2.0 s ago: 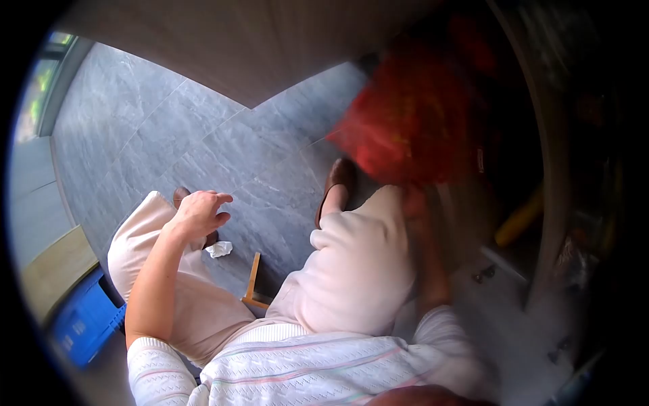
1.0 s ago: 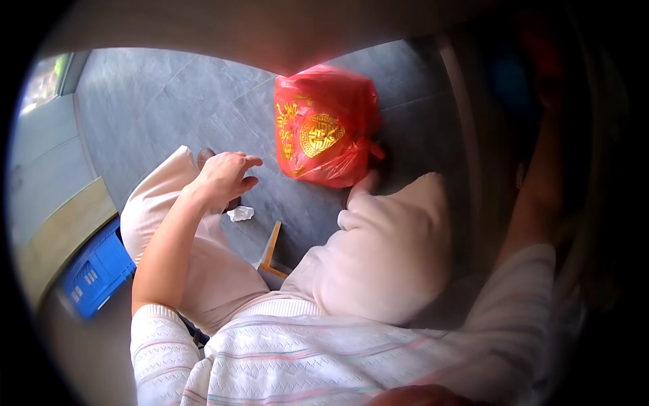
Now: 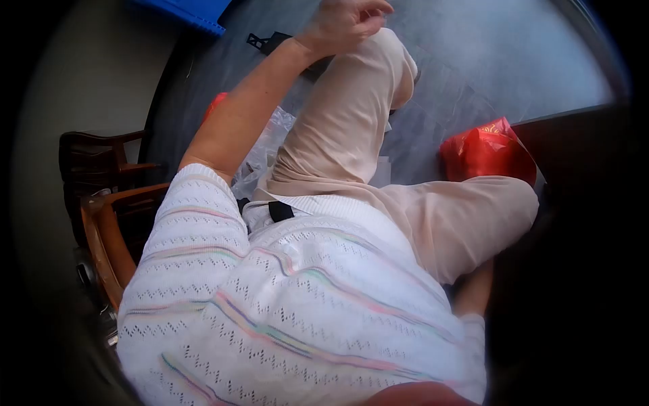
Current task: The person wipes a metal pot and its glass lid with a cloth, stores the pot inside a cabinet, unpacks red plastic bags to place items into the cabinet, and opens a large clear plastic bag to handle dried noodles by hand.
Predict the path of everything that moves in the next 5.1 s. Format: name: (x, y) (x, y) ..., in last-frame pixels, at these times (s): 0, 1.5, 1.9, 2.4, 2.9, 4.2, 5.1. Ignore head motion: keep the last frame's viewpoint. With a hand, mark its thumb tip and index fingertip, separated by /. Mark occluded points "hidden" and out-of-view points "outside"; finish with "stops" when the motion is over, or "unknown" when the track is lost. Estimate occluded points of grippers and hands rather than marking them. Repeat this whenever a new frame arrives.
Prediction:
metal pot with black handles: hidden (94, 271) (92, 259) (103, 94) outside (499, 368) (486, 289)
glass pot lid with knob: hidden (88, 277) (83, 263) (91, 96) hidden (525, 319) (479, 285)
blue cleaning cloth: hidden hidden hidden hidden hidden outside (460, 298)
left hand: (381, 23)/(388, 14) (90, 275)/(95, 265) (86, 264)/(94, 260) (88, 142)/(97, 128) outside (482, 239)/(491, 246) (459, 252)/(461, 252)
right hand: (511, 180)/(509, 176) (511, 179)/(510, 181) (500, 192)/(501, 192) (443, 261)/(442, 260) (339, 272)/(339, 270) outside (470, 291)/(481, 296)

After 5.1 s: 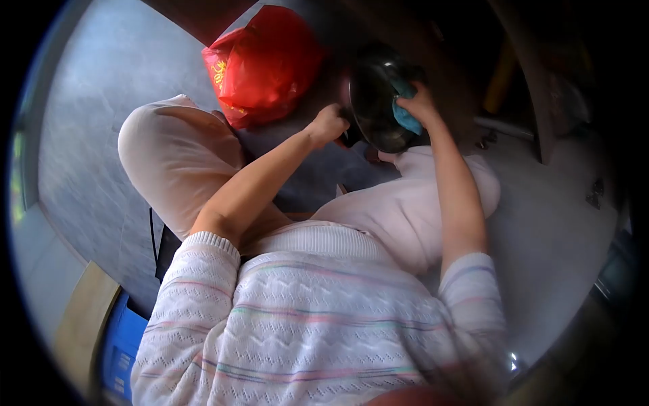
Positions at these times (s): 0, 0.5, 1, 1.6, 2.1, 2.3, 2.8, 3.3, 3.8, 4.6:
metal pot with black handles: (385, 99) (383, 100) (362, 88) (364, 113) stops
glass pot lid with knob: (390, 91) (389, 100) (418, 88) (400, 108) (367, 114) (358, 132) (345, 135) (380, 127) (366, 110) (395, 159)
blue cleaning cloth: (406, 110) (403, 110) (440, 108) (426, 122) (380, 102) (341, 108) (346, 124) (436, 136) (365, 129) (429, 68)
left hand: (347, 125)/(350, 118) (338, 126)/(346, 118) (328, 113)/(329, 111) (342, 80)/(341, 81) (341, 118)/(356, 83) (330, 135)/(355, 99) (320, 131)/(344, 98) (327, 140)/(368, 89) (329, 112)/(349, 72) (319, 150)/(371, 115)
right hand: (397, 100)/(406, 83) (397, 99)/(408, 87) (435, 93)/(440, 86) (422, 114)/(431, 98) (383, 125)/(380, 99) (343, 123)/(335, 94) (339, 151)/(348, 114) (428, 147)/(443, 122) (351, 157)/(364, 126) (441, 73)/(434, 48)

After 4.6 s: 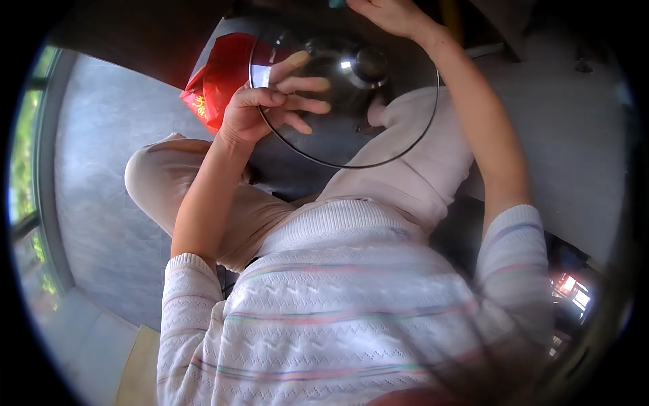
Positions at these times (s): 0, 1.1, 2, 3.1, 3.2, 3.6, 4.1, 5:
glass pot lid with knob: (345, 81) (366, 126) (360, 137) (375, 131) (378, 129) (369, 116) (378, 120) (321, 135)
blue cleaning cloth: (338, 4) (432, 130) (403, 139) (352, 92) (338, 97) (421, 61) (433, 64) (365, 57)
left hand: (273, 99)/(308, 58) (315, 127)/(348, 100) (336, 152)/(365, 110) (334, 161)/(374, 118) (336, 161)/(374, 120) (324, 158)/(364, 114) (330, 156)/(363, 114) (254, 106)/(302, 77)
right hand: (346, 0)/outside (427, 131)/(430, 116) (404, 134)/(404, 121) (359, 91)/(352, 78) (332, 85)/(322, 71) (395, 38)/(389, 37) (411, 46)/(405, 48) (337, 41)/(346, 40)

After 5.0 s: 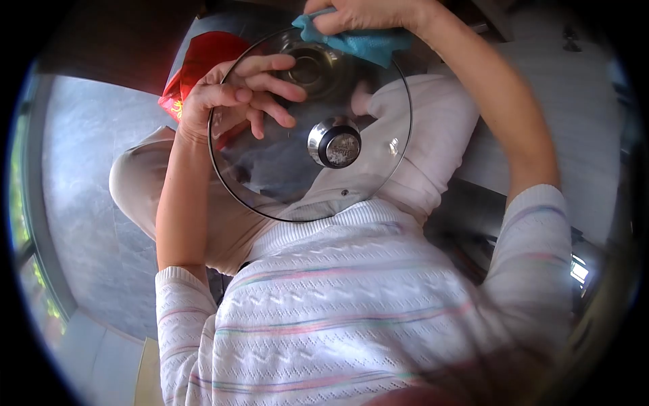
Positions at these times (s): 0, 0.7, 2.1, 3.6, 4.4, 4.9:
glass pot lid with knob: (312, 124) (306, 89) (348, 103) (497, 123) (386, 36) (390, 26)
blue cleaning cloth: (355, 43) (409, 132) (431, 104) (471, 126) (455, 56) (448, 71)
left hand: (240, 96)/(290, 66) (224, 73)/(261, 43) (317, 101)/(332, 62) (485, 227)/(523, 145) (403, 101)/outside outside
right hand: (326, 27)/(335, 26) (409, 105)/(399, 105) (413, 81)/(407, 72) (488, 75)/(473, 79) (453, 20)/(451, 14) (436, 75)/(444, 64)

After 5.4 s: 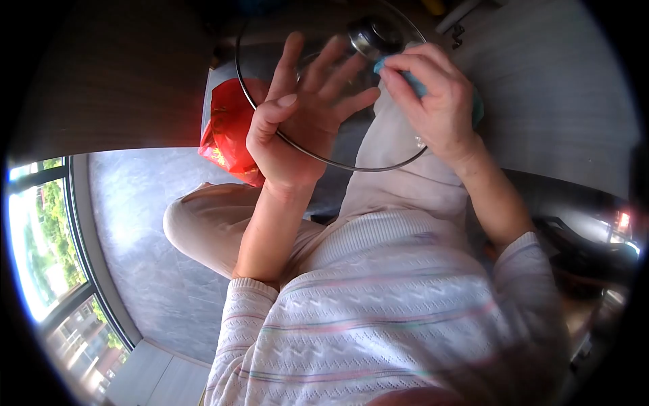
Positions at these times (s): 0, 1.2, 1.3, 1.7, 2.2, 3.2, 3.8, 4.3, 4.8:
glass pot lid with knob: (337, 73) (361, 99) (365, 101) (359, 100) (367, 103) (367, 101) (370, 102) (358, 92) (363, 96)
blue cleaning cloth: (411, 81) (441, 108) (438, 105) (441, 109) (448, 111) (450, 112) (440, 111) (456, 118) (447, 99)
left hand: (288, 98)/(302, 32) (354, 159)/(338, 63) (361, 164)/(342, 64) (358, 165)/(340, 64) (367, 168)/(349, 69) (365, 170)/(347, 71) (363, 164)/(347, 72) (301, 116)/(324, 58) (311, 117)/(335, 59)
right hand: (385, 73)/(392, 67) (418, 96)/(421, 95) (414, 95)/(416, 94) (418, 95)/(421, 93) (424, 98)/(429, 98) (427, 97)/(430, 97) (418, 98)/(423, 98) (433, 90)/(437, 89) (422, 88)/(427, 85)

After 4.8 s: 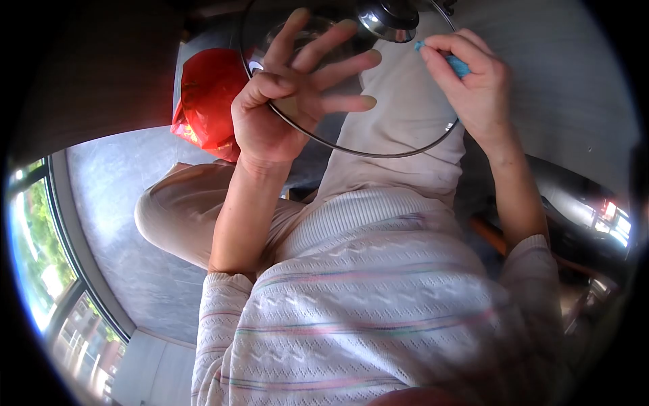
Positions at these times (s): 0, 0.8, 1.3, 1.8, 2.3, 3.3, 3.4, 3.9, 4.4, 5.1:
glass pot lid with knob: (353, 56) (346, 68) (346, 67) (337, 60) (325, 80) (331, 90) (327, 91) (329, 97) (335, 83) (339, 87)
blue cleaning cloth: (456, 67) (467, 97) (466, 92) (465, 75) (437, 79) (409, 83) (408, 83) (395, 61) (408, 46) (381, 137)
left hand: (283, 83)/(317, 12) (311, 108)/(325, 19) (296, 99)/(320, 16) (264, 89)/(302, 16) (250, 85)/(298, 15) (294, 107)/(315, 30) (289, 105)/(310, 31) (289, 114)/(316, 37) (273, 90)/(302, 32) (275, 76)/(302, 47)
right hand: (426, 51)/(433, 48) (415, 55)/(429, 54) (411, 51)/(421, 46) (469, 31)/(451, 24) (430, 39)/(422, 25) (386, 55)/(376, 46) (388, 57)/(378, 47) (364, 44)/(354, 30) (397, 14)/(400, 11) (369, 144)/(368, 142)

